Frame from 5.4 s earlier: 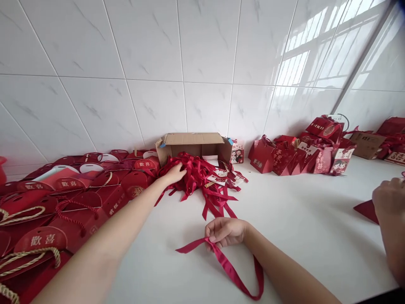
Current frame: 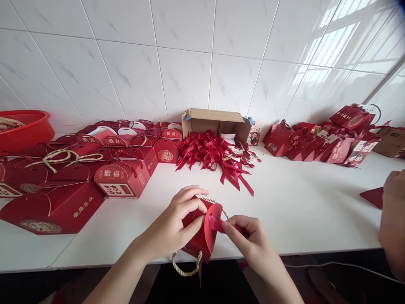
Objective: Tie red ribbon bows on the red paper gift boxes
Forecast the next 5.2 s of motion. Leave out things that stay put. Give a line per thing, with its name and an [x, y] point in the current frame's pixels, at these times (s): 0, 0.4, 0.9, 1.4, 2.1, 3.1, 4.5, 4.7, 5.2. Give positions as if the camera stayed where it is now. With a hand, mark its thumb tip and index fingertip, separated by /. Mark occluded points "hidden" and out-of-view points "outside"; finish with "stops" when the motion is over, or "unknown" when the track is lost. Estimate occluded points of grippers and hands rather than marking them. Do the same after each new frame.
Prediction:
red gift box with gold rope handles: [201, 231] [195, 227] [194, 224] [195, 230] [200, 235] [200, 228] stops
red satin ribbon: [220, 225] [217, 225] [243, 195] [217, 239] [226, 246] [213, 220] [211, 214] [210, 212] [213, 220]
left hand: [201, 216]/[206, 222] [198, 195]/[207, 193] [187, 219]/[186, 203] [172, 207]/[172, 200] [178, 209]/[178, 217] [170, 223]/[170, 235] [157, 220]/[168, 207] [131, 200]/[144, 199] [136, 160]/[141, 157]
right hand: [223, 222]/[223, 240] [216, 206]/[212, 192] [318, 163]/[304, 167] [194, 202]/[198, 218] [186, 213]/[189, 228] [226, 225]/[232, 239] [239, 213]/[235, 219] [252, 205]/[247, 200] [258, 158]/[248, 156]

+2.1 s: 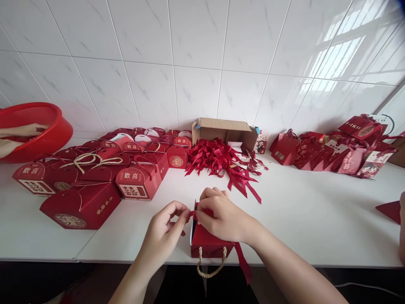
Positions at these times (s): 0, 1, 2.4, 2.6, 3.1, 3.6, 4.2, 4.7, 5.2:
red satin ribbon: [237, 247] [223, 222] [221, 217] [220, 214] [228, 216] [228, 216] [228, 209] [227, 215] [217, 185]
left hand: [192, 209]/[191, 217] [183, 222]/[182, 235] [172, 218]/[180, 208] [151, 198]/[161, 199] [165, 162]/[168, 159] [192, 140]/[197, 137] [227, 162]/[206, 145] [206, 162]/[205, 163] [184, 173]/[180, 146]
right hand: [199, 213]/[201, 227] [236, 227]/[241, 242] [248, 218]/[244, 223] [260, 210]/[256, 205] [267, 164]/[258, 162] [252, 144]/[244, 164] [227, 162]/[221, 168] [231, 177]/[214, 182] [266, 180]/[253, 181]

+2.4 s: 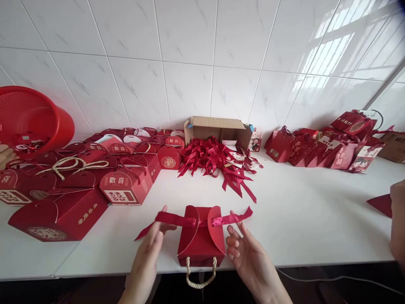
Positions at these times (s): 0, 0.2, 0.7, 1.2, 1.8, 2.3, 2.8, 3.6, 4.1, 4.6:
red satin ribbon: [214, 221] [212, 219] [215, 227] [213, 229] [214, 221] [215, 225] [204, 192] [202, 222] [205, 224] [216, 227]
left hand: [160, 226]/[170, 213] [136, 206]/[148, 206] [143, 169]/[147, 165] [169, 143]/[178, 139] [213, 166]/[189, 147] [191, 166]/[190, 168] [167, 179]/[162, 150] [186, 221]/[177, 216] [192, 218]/[175, 232] [195, 220]/[190, 206]
right hand: [242, 221]/[238, 226] [254, 212]/[249, 207] [258, 166]/[248, 164] [240, 146]/[233, 167] [211, 167]/[206, 174] [218, 182]/[200, 188] [257, 183]/[244, 185] [217, 223]/[223, 219] [225, 223]/[233, 235] [246, 218]/[250, 234]

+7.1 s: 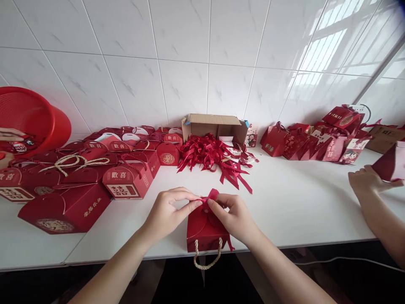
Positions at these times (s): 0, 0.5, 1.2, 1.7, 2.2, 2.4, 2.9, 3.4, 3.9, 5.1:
red gift box with gold rope handles: [206, 226] [206, 226] [206, 226] [205, 224] [207, 232] [207, 233] [201, 234] [202, 233] [201, 237] [204, 233]
red satin ribbon: [209, 200] [203, 206] [205, 205] [210, 205] [215, 227] [214, 228] [215, 230] [214, 232] [215, 235] [214, 219]
left hand: [200, 204]/[200, 206] [199, 209]/[194, 215] [201, 204]/[200, 209] [201, 207]/[206, 208] [202, 212]/[206, 221] [200, 210]/[203, 221] [192, 207]/[197, 214] [197, 221]/[200, 220] [203, 214]/[195, 216] [213, 209]/[192, 208]
right hand: [208, 200]/[211, 212] [208, 207]/[202, 206] [205, 207]/[203, 217] [214, 204]/[207, 211] [222, 216]/[215, 208] [215, 212]/[202, 199] [217, 221]/[199, 225] [219, 220]/[200, 229] [218, 223]/[200, 232] [222, 206]/[222, 213]

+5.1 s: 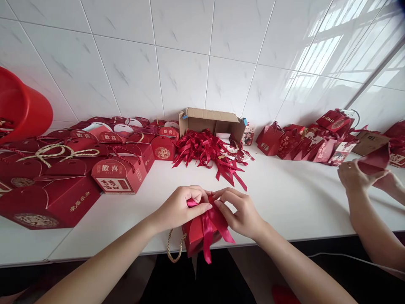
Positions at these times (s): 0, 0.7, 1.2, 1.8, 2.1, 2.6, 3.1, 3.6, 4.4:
left hand: [210, 206]/[189, 205] [212, 208]/[190, 207] [211, 214]/[192, 212] [212, 218]/[190, 212] [213, 218]/[189, 210] [212, 215]/[192, 213] stops
right hand: [219, 203]/[219, 210] [221, 200]/[222, 207] [222, 209]/[220, 205] [217, 217]/[213, 210] [214, 215]/[210, 215] [215, 219]/[216, 216] [215, 217]/[219, 218] [223, 208]/[216, 209] [216, 215]/[222, 218]

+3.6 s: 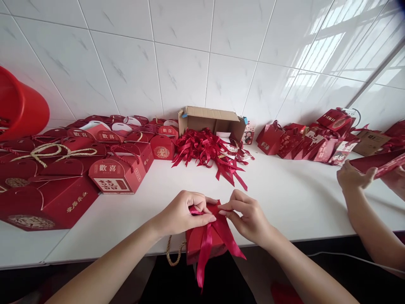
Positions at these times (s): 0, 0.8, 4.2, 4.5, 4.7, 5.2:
red gift box with gold rope handles: [205, 236] [207, 234] [308, 160] stops
red satin ribbon: [214, 221] [216, 220] [312, 151] stops
red gift box with petal flaps: [44, 203] [44, 203] [183, 206] [187, 209] [192, 212] [195, 212]
red satin ribbon: hidden hidden [303, 194] [255, 220] [254, 223] [250, 223]
left hand: [214, 217]/[192, 214] [215, 216]/[192, 213] [170, 233]/[170, 209] [186, 224]/[185, 191] [191, 213]/[196, 191] [193, 201]/[198, 197]
right hand: [224, 209]/[217, 210] [216, 216]/[222, 219] [289, 165]/[281, 162] [222, 185]/[226, 186] [216, 188]/[221, 188] [210, 193]/[213, 190]

